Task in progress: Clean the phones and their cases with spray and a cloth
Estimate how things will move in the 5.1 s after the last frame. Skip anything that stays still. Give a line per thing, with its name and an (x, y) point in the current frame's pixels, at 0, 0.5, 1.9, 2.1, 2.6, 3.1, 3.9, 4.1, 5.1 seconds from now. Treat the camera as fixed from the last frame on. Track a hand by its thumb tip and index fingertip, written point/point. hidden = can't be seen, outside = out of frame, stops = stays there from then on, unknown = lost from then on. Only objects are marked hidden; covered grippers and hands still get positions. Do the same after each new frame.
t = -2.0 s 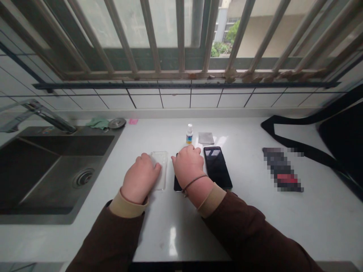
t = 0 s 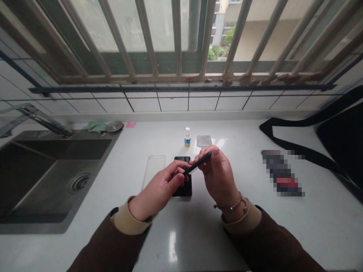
black phone case: (196, 164) (195, 164) (192, 167) (187, 161) (188, 159) (187, 160) (189, 160) (190, 160) (187, 161)
large dark phone: (196, 163) (195, 164) (192, 167) (188, 162) stops
left hand: (184, 173)/(191, 167) (187, 176)/(191, 171) (184, 180)/(184, 175) (183, 173)/(180, 167) (182, 173)/(180, 164) (184, 175)/(179, 164) (186, 175)/(181, 164) (185, 175)/(183, 162) (186, 178)/(181, 156)
right hand: (214, 148)/(205, 158) (214, 143)/(205, 156) (214, 142)/(197, 151) (202, 153)/(194, 145) (199, 157)/(195, 145) (198, 156)/(197, 143) (201, 157)/(199, 143) (202, 158)/(200, 142) (197, 164)/(196, 144)

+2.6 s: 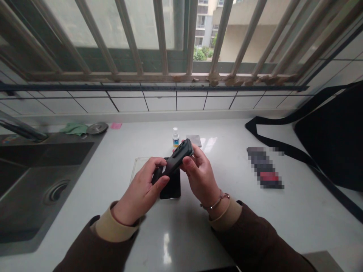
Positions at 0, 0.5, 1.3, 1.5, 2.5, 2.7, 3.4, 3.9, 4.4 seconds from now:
black phone case: (174, 161) (172, 162) (174, 162) (176, 161) (173, 163) (165, 159) (173, 173) (194, 175) (194, 175)
large dark phone: (175, 162) (174, 163) (176, 164) (178, 163) (176, 165) (179, 163) (200, 180) (211, 182) (214, 181)
left hand: (167, 175)/(167, 166) (170, 177)/(165, 166) (172, 178)/(168, 166) (171, 177)/(169, 164) (172, 180)/(167, 157) (162, 174)/(160, 155) (172, 171)/(173, 163) (185, 206)/(187, 178) (186, 199)/(186, 193)
right hand: (183, 158)/(181, 146) (183, 157)/(183, 144) (186, 158)/(185, 143) (187, 159)/(186, 142) (181, 166)/(181, 145) (185, 163)/(184, 144) (178, 160)/(178, 161) (186, 161)/(194, 166) (192, 156)/(202, 159)

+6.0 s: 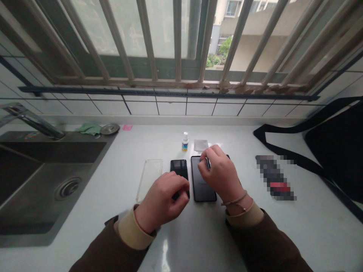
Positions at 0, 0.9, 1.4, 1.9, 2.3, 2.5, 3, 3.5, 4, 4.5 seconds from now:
large dark phone: (227, 162) (222, 159) (218, 161) (214, 162) stops
grey cleaning cloth: (201, 145) (201, 145) (201, 145) (201, 145) (201, 145) (199, 147) (199, 144) (169, 168) (168, 164) (168, 163)
left hand: (183, 190)/(187, 193) (149, 159)/(149, 159) (148, 162)/(144, 161) (148, 162)/(144, 161) (148, 162)/(143, 162) (148, 162)/(143, 162) (156, 160)/(154, 157) (158, 154)/(172, 159) (164, 159)/(166, 168) (164, 161)/(171, 162)
right hand: (206, 160)/(202, 161) (209, 162)/(209, 163) (212, 160)/(210, 159) (211, 140)/(208, 141) (203, 142)/(206, 140) (200, 144)/(203, 142) (208, 140)/(205, 138) (183, 159)/(174, 158) (179, 157)/(171, 159) (173, 158)/(175, 160)

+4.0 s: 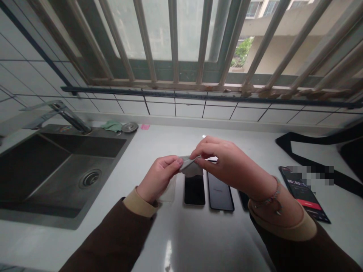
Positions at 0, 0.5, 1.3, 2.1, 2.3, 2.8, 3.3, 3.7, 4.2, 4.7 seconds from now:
grey cleaning cloth: (191, 166) (190, 165) (188, 162) (185, 157) (181, 159) (189, 164) (194, 180) (182, 184) (184, 185) (192, 177)
small spray bottle: (206, 143) (206, 143) (206, 143) (206, 143) (206, 143) (204, 148) (193, 164) (185, 164) (187, 166) (189, 159)
clear bottle cap: (204, 137) (204, 137) (204, 137) (204, 137) (204, 137) (207, 141) (196, 155) (194, 154) (196, 158) (220, 147)
left hand: (184, 160)/(186, 169) (183, 162)/(190, 163) (182, 157)/(187, 161) (177, 152)/(186, 154) (182, 153)/(189, 155) (191, 166)/(197, 159) (197, 180)/(202, 183) (182, 178)/(194, 186) (183, 180)/(194, 189) (191, 177)/(199, 180)
right hand: (199, 159)/(192, 161) (194, 160)/(196, 162) (190, 160)/(192, 157) (186, 164)/(187, 163) (186, 159)/(188, 159) (205, 144)/(202, 141) (191, 152)/(197, 156) (192, 151)/(193, 153) (198, 144)/(196, 154) (215, 147)/(222, 149)

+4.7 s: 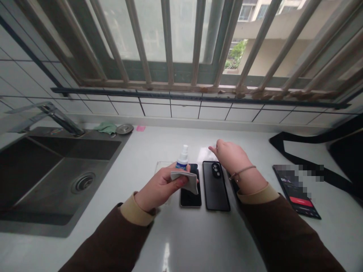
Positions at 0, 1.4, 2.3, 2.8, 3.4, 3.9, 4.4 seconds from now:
grey cleaning cloth: (185, 180) (184, 183) (174, 176) (175, 173) (175, 164) (180, 174) (184, 176)
small spray bottle: (182, 162) (186, 162) (190, 161) (187, 155) (192, 156) (199, 167) (206, 178)
left hand: (187, 179)/(195, 182) (182, 179)/(192, 189) (175, 170)/(179, 180) (176, 166)/(181, 175) (179, 159)/(182, 158) (185, 170)/(186, 169) (181, 168)/(189, 166)
right hand: (211, 148)/(218, 150) (199, 142)/(193, 146) (189, 144)/(187, 147) (182, 152)/(179, 138) (184, 155)/(177, 135) (191, 174)/(179, 157) (198, 184)/(187, 166)

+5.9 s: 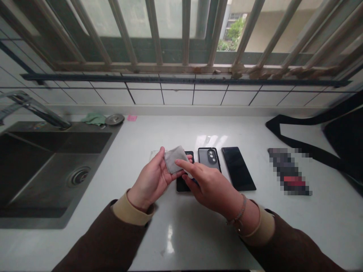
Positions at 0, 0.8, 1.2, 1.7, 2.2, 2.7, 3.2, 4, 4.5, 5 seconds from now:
clear phone case: (155, 157) (155, 157) (155, 157) (155, 157) (155, 157) (155, 157) (155, 157) (155, 157) (160, 171) (168, 167)
grey cleaning cloth: (176, 159) (177, 165) (177, 166) (177, 166) (176, 166) (177, 166) (178, 165) (186, 170) (195, 160) (197, 158)
small spray bottle: (192, 175) (201, 130) (191, 129) stops
clear bottle cap: hidden hidden hidden (206, 138) (192, 117) (193, 124) stops
left hand: (165, 149)/(184, 150) (174, 154)/(184, 156) (175, 155)/(184, 158) (175, 155)/(185, 158) (175, 155)/(185, 158) (175, 156)/(184, 158) (173, 154)/(186, 156) (178, 156)/(189, 152) (154, 160)/(147, 161) (168, 155)/(168, 156)
right hand: (186, 177)/(175, 164) (193, 134)/(195, 130) (188, 134)/(189, 129) (204, 139)/(204, 136) (193, 115)/(195, 115) (191, 130)/(191, 125) (191, 127)/(190, 118) (195, 159)/(187, 164) (202, 153)/(197, 158) (205, 150)/(199, 154)

